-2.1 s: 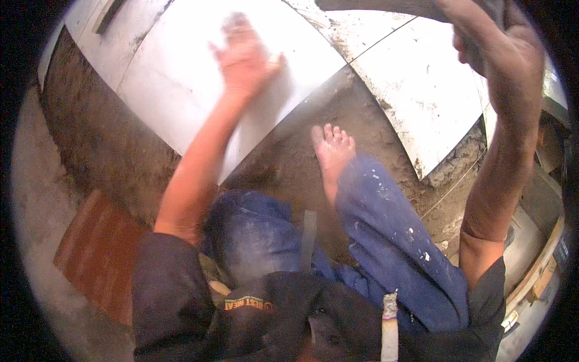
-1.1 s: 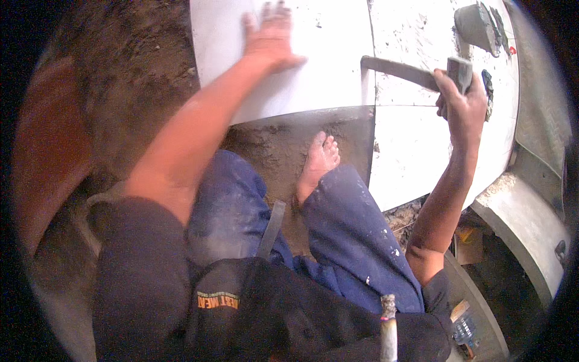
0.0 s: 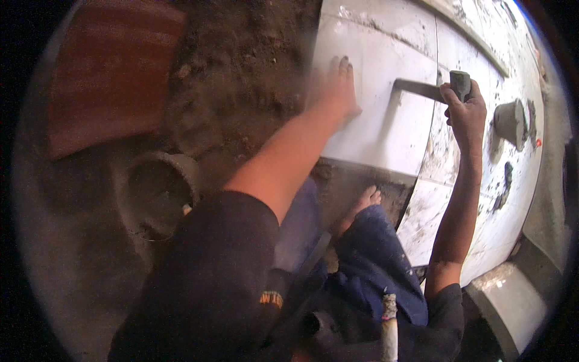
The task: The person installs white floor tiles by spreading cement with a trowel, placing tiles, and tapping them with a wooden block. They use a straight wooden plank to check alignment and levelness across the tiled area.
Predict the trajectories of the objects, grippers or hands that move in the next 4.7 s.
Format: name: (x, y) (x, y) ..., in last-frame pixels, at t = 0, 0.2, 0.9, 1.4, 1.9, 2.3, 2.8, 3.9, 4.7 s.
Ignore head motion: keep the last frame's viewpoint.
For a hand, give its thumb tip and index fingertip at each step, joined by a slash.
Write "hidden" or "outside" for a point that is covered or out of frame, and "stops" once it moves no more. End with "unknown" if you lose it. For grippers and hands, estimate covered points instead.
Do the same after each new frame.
hammer with dark head and wooden handle: (436, 91) (432, 122) (214, 65) (214, 107) stops
pointed trowel with yellow wooden handle: (186, 210) (186, 210) (186, 210) (182, 213) (155, 256) (339, 276) (380, 239) (423, 198) (402, 209)
left hand: (357, 107)/(348, 62) (350, 106)/(344, 61) (123, 252)/(95, 246) (119, 222)/(98, 214) (77, 260)/(55, 225) (71, 263)/(44, 227) (357, 264)/(370, 237) (334, 263)/(326, 245) (328, 250)/(325, 229)
right hand: (446, 88)/(451, 85) (438, 134)/(446, 129) (226, 97)/(217, 71) (195, 229)/(195, 216) (183, 277)/(193, 255) (369, 324)/(376, 293) (379, 254)/(388, 242) (424, 224)/(429, 222) (396, 236)/(400, 236)

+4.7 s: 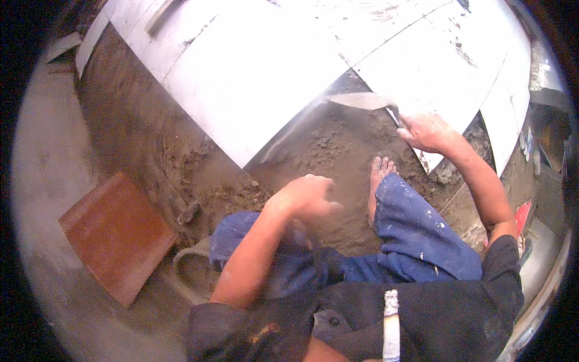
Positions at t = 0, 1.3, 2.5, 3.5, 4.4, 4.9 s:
pointed trowel with yellow wooden handle: (377, 102) (381, 108) (354, 134) (313, 162) (369, 136) (376, 135)
left hand: (339, 210)/(327, 193) (348, 209)/(339, 185) (356, 216)/(345, 203) (358, 218)/(347, 207) (351, 214)/(341, 189) (331, 155)/(316, 132)
right hand: (401, 130)/(408, 124) (381, 152)/(389, 142) (379, 159)/(387, 151) (352, 165)/(355, 154) (382, 161)/(393, 157) (389, 166)/(400, 162)

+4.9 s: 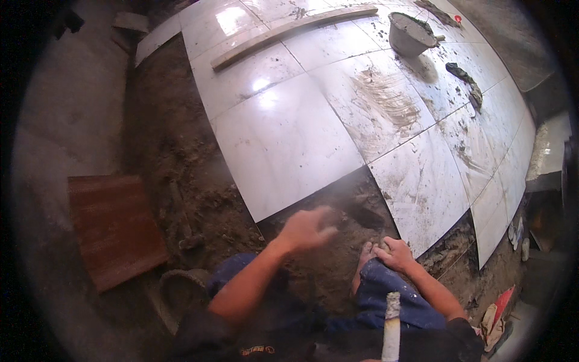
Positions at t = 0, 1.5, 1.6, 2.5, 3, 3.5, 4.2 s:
pointed trowel with yellow wooden handle: (373, 223) (164, 152) (157, 158) (170, 144) (293, 121) (300, 49) (319, 58)
left hand: (334, 232)/(326, 210) (215, 177)/(199, 174) (214, 176)/(198, 172) (219, 175)/(200, 174) (215, 179)/(195, 174) (213, 180)/(191, 176) (219, 176)/(195, 172)
right hand: (378, 250)/(388, 247) (171, 152)/(173, 151) (166, 155)/(168, 155) (181, 138)/(181, 137) (314, 132)/(321, 128) (309, 59)/(313, 61) (327, 67)/(334, 68)

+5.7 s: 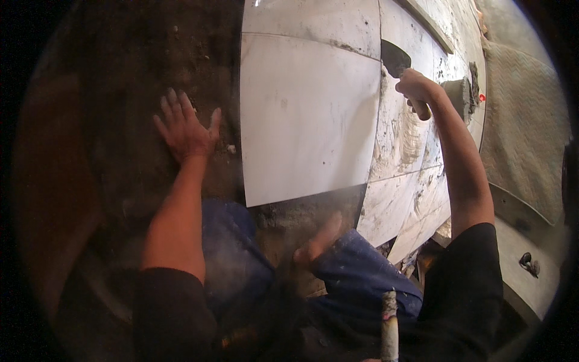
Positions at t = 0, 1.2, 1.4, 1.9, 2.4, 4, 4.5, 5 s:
pointed trowel with yellow wooden handle: (401, 69) (394, 175) (190, 54) (146, 35) (151, 26) (143, 213) (162, 271) (172, 245)
right hand: (402, 95)/(408, 98) (395, 215)/(401, 210) (254, 90)/(252, 74) (185, 35)/(184, 28) (179, 39)/(180, 30) (178, 177)/(179, 169) (188, 225)/(184, 219) (200, 209)/(200, 201)

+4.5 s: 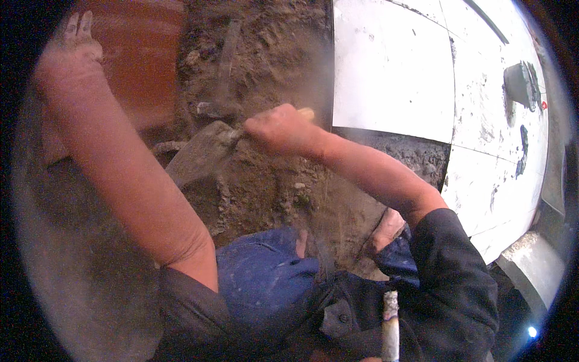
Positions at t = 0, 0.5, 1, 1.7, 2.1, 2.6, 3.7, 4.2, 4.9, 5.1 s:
pointed trowel with yellow wooden handle: (217, 145) (243, 126) (241, 129) (431, 198) (440, 206) (446, 222) (460, 215) stops
long straight wooden plank: (481, 16) (481, 16) (481, 16) (481, 16) (481, 16) (481, 16) (481, 16) (481, 16) outside outside
right hand: (263, 136)/(261, 126) (280, 127)/(282, 119) (281, 133)/(282, 124) (425, 213)/(431, 212) (431, 222)/(432, 224) (442, 229)/(437, 231) (452, 163)/(460, 158) (452, 21)/(458, 10) outside (441, 10)/outside

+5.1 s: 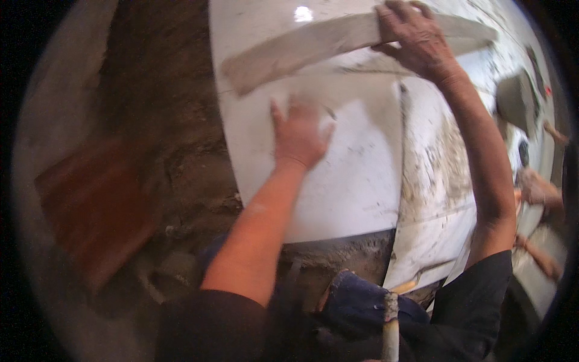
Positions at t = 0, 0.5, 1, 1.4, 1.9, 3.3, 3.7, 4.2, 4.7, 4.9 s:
hammer with dark head and wooden handle: hidden hidden hidden hidden (168, 202) (365, 298) (397, 310) (381, 299) (395, 291) (399, 296)
long straight wooden plank: (380, 29) (403, 243) (396, 176) (390, 171) (401, 165) (401, 165) (389, 168) (385, 168) (387, 172) (390, 168)
left hand: (331, 126)/(310, 94) (246, 175)/(282, 161) (281, 247)/(270, 208) (315, 198)/(310, 166) (199, 179)/(182, 170) (354, 255)/(373, 240) (357, 180)/(344, 149) (357, 183)/(346, 154) (360, 198)/(355, 161) (356, 197)/(353, 159)
right hand: (378, 40)/(386, 13) (351, 242)/(359, 242) (353, 195)/(353, 177) (394, 197)/(405, 185) (406, 251)/(414, 242) (372, 285)/(397, 273) (421, 274)/(438, 261) (409, 263)/(427, 254) (428, 272)/(445, 260) (436, 264)/(460, 252)

